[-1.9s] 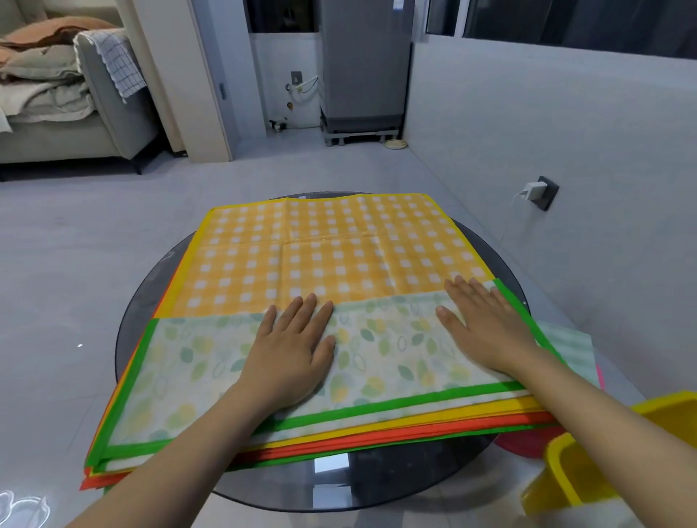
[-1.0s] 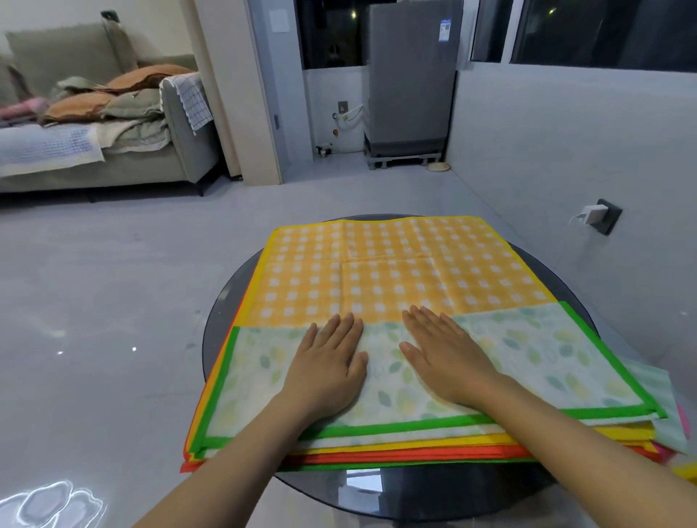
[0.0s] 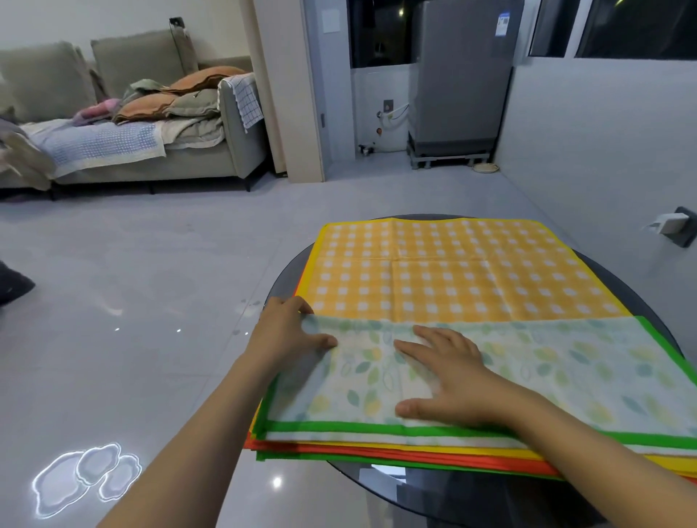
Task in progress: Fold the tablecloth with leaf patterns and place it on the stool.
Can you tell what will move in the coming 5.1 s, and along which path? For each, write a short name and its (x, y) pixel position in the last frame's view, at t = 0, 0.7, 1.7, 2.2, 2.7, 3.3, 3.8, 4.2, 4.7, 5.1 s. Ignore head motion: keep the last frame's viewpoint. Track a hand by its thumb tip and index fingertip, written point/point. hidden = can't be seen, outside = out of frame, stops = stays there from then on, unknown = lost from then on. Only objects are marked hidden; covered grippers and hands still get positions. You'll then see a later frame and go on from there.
leaf-patterned tablecloth with green trim: (479, 381) (485, 370) (563, 376) (553, 382) (540, 376) (536, 362) (538, 359) (544, 362) (530, 360) (531, 358)
left hand: (338, 337)/(310, 310) (337, 269)/(337, 283) (523, 317)/(491, 316) (496, 329)/(498, 323) (492, 358)/(476, 333) (516, 372)/(510, 331) (513, 375)/(507, 331) (518, 346)/(508, 325) (489, 304)/(470, 287) (476, 303)/(473, 315)
right hand: (394, 410)/(391, 335) (408, 411)/(403, 334) (531, 363)/(527, 348) (529, 391)/(525, 325) (556, 366)/(522, 319) (567, 346)/(532, 308) (557, 370)/(562, 330) (582, 345)/(591, 313) (573, 323)/(584, 328) (577, 320)/(592, 328)

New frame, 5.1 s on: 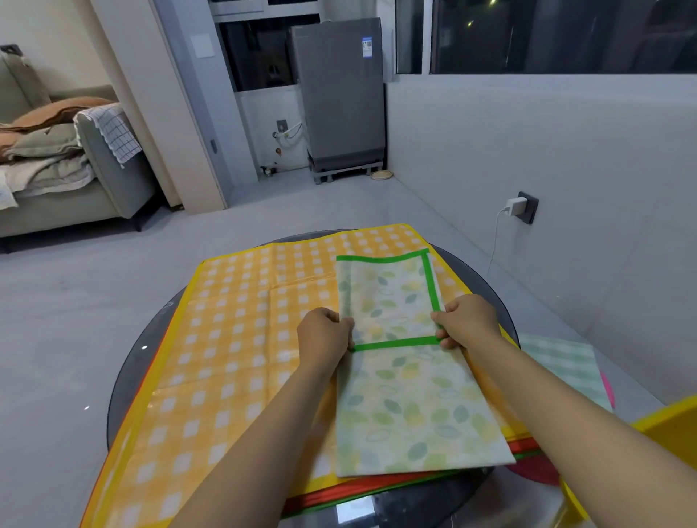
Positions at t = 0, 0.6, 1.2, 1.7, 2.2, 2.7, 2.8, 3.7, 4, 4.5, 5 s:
leaf-patterned tablecloth with green trim: (401, 359) (402, 353) (418, 397) (418, 398) (418, 402) (408, 401) (408, 401) (456, 369) (547, 292) (626, 278) (571, 336)
left hand: (347, 317)/(344, 331) (319, 308)/(340, 324) (342, 334)/(357, 339) (373, 349)/(371, 330) (408, 370)/(400, 329) (382, 366)/(355, 330) (378, 365)/(347, 330) (390, 296)/(385, 304) (477, 226)/(467, 237) (565, 264)/(569, 271) (527, 343)/(524, 328)
right hand: (435, 314)/(444, 319) (464, 293)/(447, 316) (452, 326)/(440, 336) (446, 354)/(461, 360) (417, 354)/(409, 320) (420, 357)/(436, 319) (423, 354)/(447, 319) (500, 301)/(504, 300) (611, 222)/(620, 229) (679, 280)/(685, 282) (608, 359)/(616, 345)

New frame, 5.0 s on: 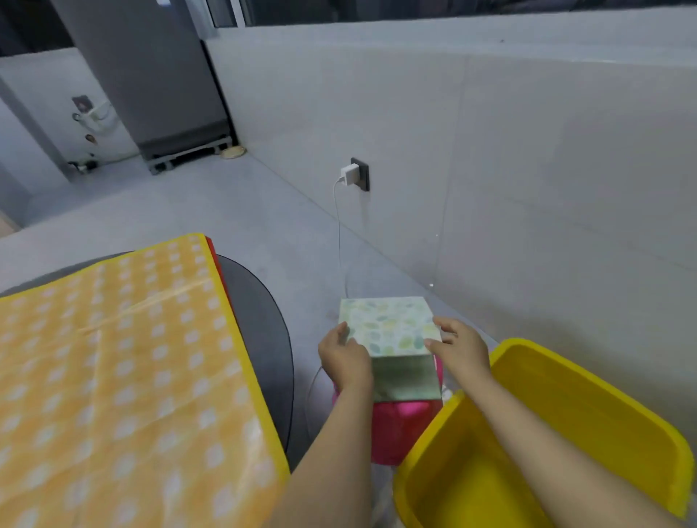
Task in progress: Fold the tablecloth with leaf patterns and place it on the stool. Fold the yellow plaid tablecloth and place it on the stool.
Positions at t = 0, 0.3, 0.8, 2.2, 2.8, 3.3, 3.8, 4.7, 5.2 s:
leaf-patterned tablecloth with green trim: (389, 327) (387, 354) (386, 358) (390, 372) stops
yellow plaid tablecloth: (98, 386) (98, 386) (98, 386) (98, 386) (118, 395) (119, 396) (118, 421) (165, 396) (154, 396)
left hand: (348, 348)/(346, 329) (353, 379)/(347, 358) (354, 388)/(346, 367) outside outside outside outside outside outside
right hand: (423, 342)/(430, 322) (421, 378)/(427, 357) (421, 381)/(426, 359) outside outside outside outside (38, 410)/(21, 404) outside/(8, 476)

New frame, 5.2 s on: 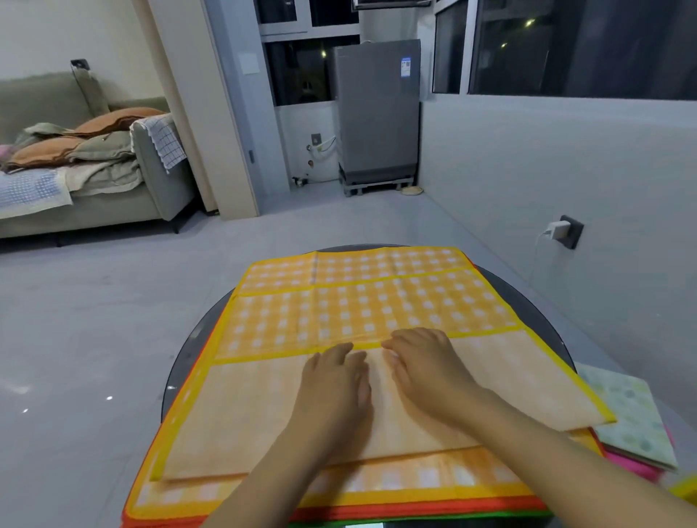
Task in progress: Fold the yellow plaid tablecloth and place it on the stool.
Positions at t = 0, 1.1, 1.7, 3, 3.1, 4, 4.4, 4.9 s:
yellow plaid tablecloth: (370, 354) (373, 364) (363, 360) (365, 353) (367, 356) (375, 405) (379, 409) (378, 414)
left hand: (367, 367)/(366, 350) (376, 396)/(365, 355) (314, 393)/(306, 356) (325, 279)/(324, 278) (324, 282)/(321, 282) (309, 360)/(307, 368) (319, 446)/(317, 456) (339, 427)/(335, 436)
right hand: (389, 351)/(381, 348) (469, 364)/(470, 331) (386, 384)/(378, 349) (383, 277)/(385, 272) (385, 277)/(388, 276) (428, 349)/(437, 356) (438, 444)/(450, 446) (430, 460)/(425, 440)

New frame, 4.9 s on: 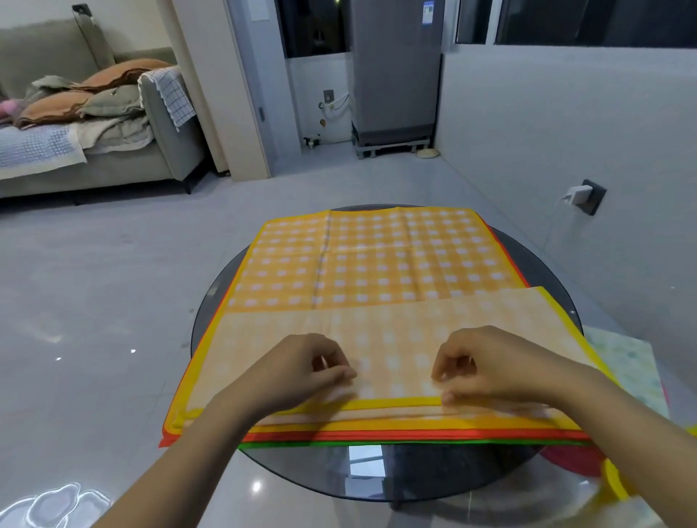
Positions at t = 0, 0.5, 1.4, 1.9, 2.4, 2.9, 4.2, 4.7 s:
yellow plaid tablecloth: (390, 354) (385, 361) (382, 359) (384, 360) (372, 359) (373, 358) (410, 354) (436, 353)
left hand: (353, 366)/(349, 373) (378, 328)/(378, 294) (382, 330)/(381, 297) (381, 329)/(381, 296) (312, 330)/(308, 297) (288, 328)/(276, 305) (269, 241)/(273, 247) (399, 268)/(382, 266)
right hand: (436, 395)/(432, 379) (386, 329)/(381, 297) (470, 312)/(482, 281) (397, 323)/(389, 291) (394, 326)/(384, 297) (387, 325)/(377, 297) (343, 359)/(347, 315) (444, 296)/(428, 307)

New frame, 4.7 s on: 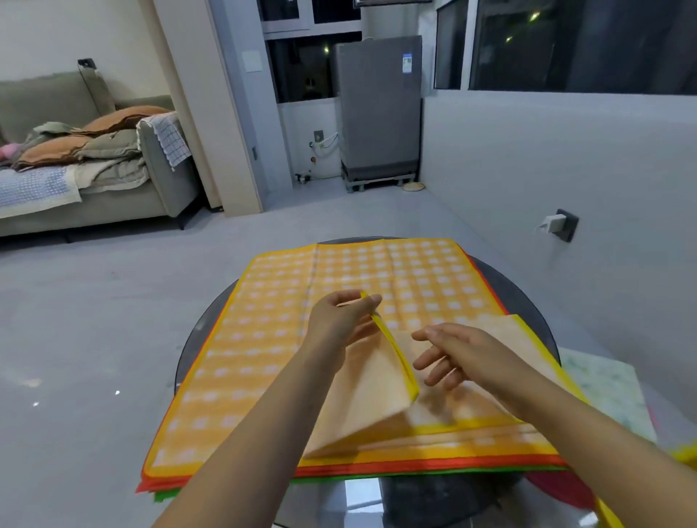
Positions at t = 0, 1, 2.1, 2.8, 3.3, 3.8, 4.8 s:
yellow plaid tablecloth: (419, 381) (428, 384) (393, 366) (388, 362) (394, 364) (396, 364) (394, 354)
left hand: (380, 298)/(366, 296) (380, 346)/(375, 330) (380, 376)/(372, 339) (393, 390)/(381, 342) (383, 381)/(362, 338) (376, 358)/(358, 351) (341, 314)/(341, 324)
right hand: (422, 324)/(409, 335) (431, 382)/(418, 345) (402, 375)/(413, 334) (410, 391)/(401, 338) (408, 379)/(428, 335) (421, 346)/(431, 312) (429, 314)/(433, 319)

